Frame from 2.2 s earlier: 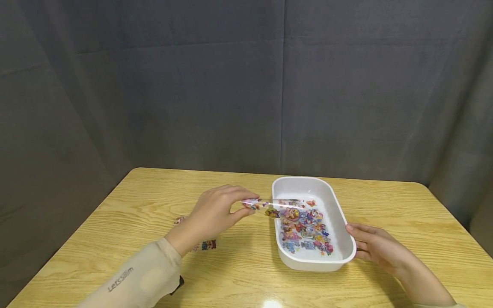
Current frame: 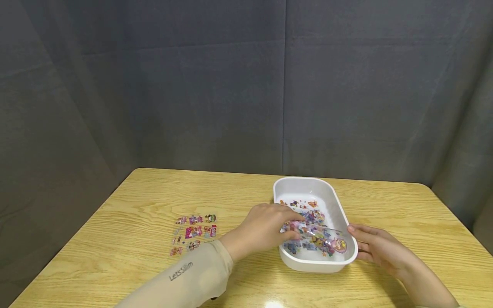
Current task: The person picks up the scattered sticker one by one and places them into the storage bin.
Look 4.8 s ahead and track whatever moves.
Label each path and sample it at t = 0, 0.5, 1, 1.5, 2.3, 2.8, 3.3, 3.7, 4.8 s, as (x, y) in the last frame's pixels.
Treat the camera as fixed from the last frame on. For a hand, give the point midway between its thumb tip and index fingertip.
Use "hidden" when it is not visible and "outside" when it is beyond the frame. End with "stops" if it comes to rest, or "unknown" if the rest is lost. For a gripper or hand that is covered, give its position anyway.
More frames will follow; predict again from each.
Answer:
clear sticker sheet with yellow and pink cartoon figures: (316, 235) (316, 238) (312, 240) (312, 240) (306, 231) stops
left hand: (300, 224) (302, 225) (298, 229) (299, 231) (294, 227) (288, 222) (271, 224) (263, 231) (228, 228)

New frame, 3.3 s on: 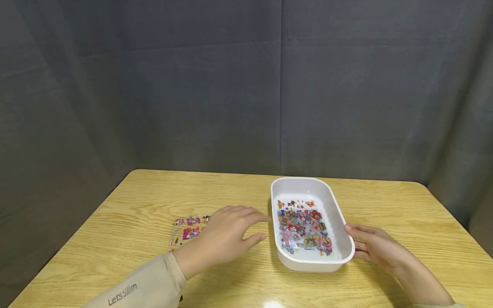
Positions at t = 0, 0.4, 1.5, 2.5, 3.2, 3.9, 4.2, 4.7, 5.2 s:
left hand: (268, 224) (261, 231) (226, 229) (209, 229) unknown

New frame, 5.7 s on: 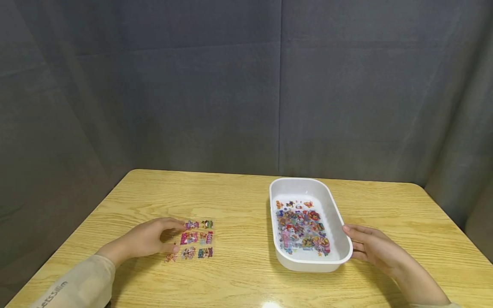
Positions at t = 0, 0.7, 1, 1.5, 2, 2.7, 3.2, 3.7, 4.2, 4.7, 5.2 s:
clear sticker sheet with magenta logo and cartoon figures: (190, 240) (191, 236) (193, 233) (194, 227) (205, 222) (220, 217) (234, 216) (248, 212) (266, 214) (287, 220) (302, 226)
left hand: (190, 234) (189, 234) (188, 231) (191, 222) (199, 218) (212, 215) (225, 214) (236, 210) (253, 211) (270, 212) (286, 215)

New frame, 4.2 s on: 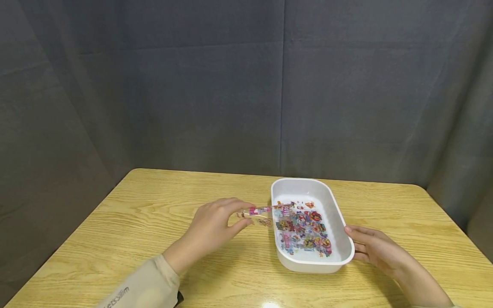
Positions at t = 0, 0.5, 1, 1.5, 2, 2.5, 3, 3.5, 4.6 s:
clear sticker sheet with magenta logo and cartoon figures: (268, 214) (289, 220) (304, 227) (311, 232) (312, 236) (310, 237) (309, 234) (308, 234) (303, 226)
left hand: (255, 211) (272, 212) (288, 216) (295, 219) (297, 224) (295, 227) (293, 226) (292, 227) (291, 220)

